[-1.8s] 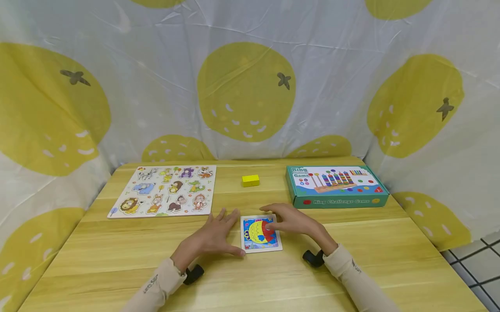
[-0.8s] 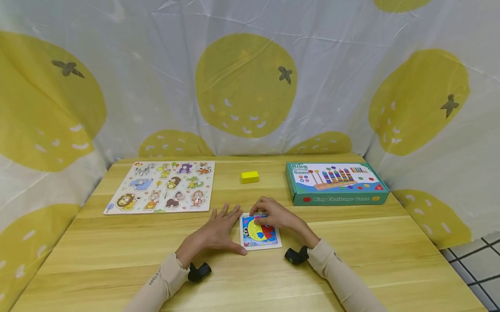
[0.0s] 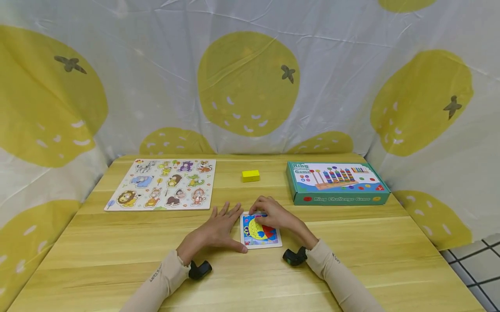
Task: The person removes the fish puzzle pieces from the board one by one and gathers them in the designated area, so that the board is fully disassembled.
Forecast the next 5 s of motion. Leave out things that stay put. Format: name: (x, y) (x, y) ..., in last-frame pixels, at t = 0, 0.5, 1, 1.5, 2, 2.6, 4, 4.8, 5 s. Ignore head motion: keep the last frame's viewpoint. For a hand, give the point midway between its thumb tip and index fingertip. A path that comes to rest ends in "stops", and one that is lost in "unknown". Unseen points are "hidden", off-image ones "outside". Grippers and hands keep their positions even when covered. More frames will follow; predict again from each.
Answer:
blue corner puzzle piece with yellow patch: (248, 219) (248, 219) (248, 220) (248, 218) (248, 218) (248, 216) (286, 216) stops
right hand: (247, 219) (248, 219) (248, 218) (246, 215) (245, 215) (245, 212) (285, 214) (280, 211) (271, 209)

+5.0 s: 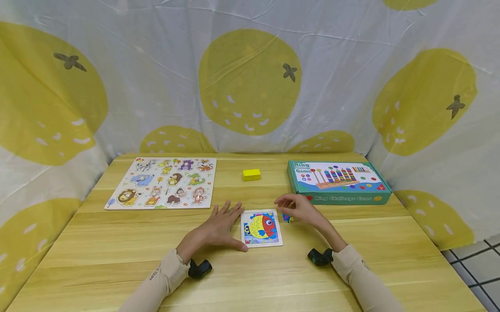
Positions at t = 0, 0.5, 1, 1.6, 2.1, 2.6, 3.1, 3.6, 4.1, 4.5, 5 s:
yellow, red and blue edge puzzle piece: (259, 218) (259, 218) (259, 219) (259, 218) (260, 218) (260, 219) (260, 218) (260, 218) (259, 217) (258, 216) (265, 210)
right hand: (271, 209) (252, 218) (255, 218) (256, 218) (258, 218) (257, 218) (257, 217) (257, 217) (256, 217) (256, 216) (264, 209)

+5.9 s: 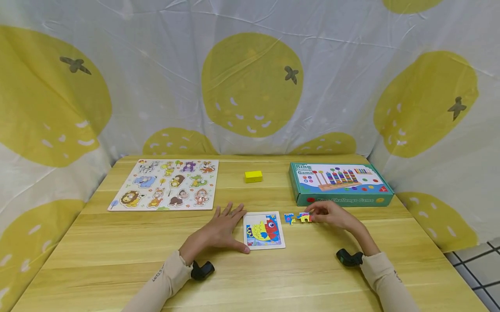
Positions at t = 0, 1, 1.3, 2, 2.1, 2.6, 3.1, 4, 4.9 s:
right hand: (304, 216) (304, 216) (304, 216) (283, 212) (277, 212) (267, 220) stops

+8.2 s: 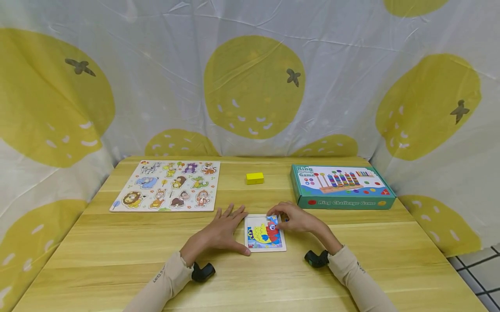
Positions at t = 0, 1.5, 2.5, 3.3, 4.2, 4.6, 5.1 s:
blue and red corner puzzle piece: (273, 220) (298, 213) (321, 220) stops
right hand: (266, 222) (293, 215) (318, 221) (318, 222) (285, 213) (259, 223) (254, 231)

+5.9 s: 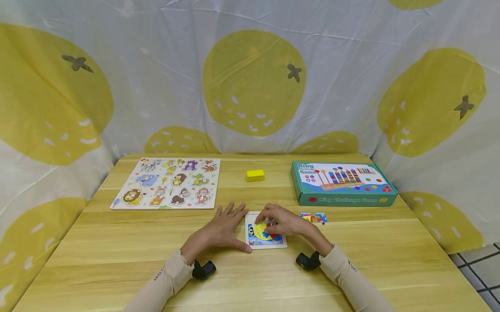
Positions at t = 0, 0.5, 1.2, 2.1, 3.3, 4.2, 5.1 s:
yellow puzzle piece with striped fish tail: (255, 230) (255, 229) (255, 229) (254, 229) (258, 224) (289, 229) (297, 233)
right hand: (255, 229) (255, 229) (255, 228) (253, 228) (257, 222) (288, 228) (297, 233)

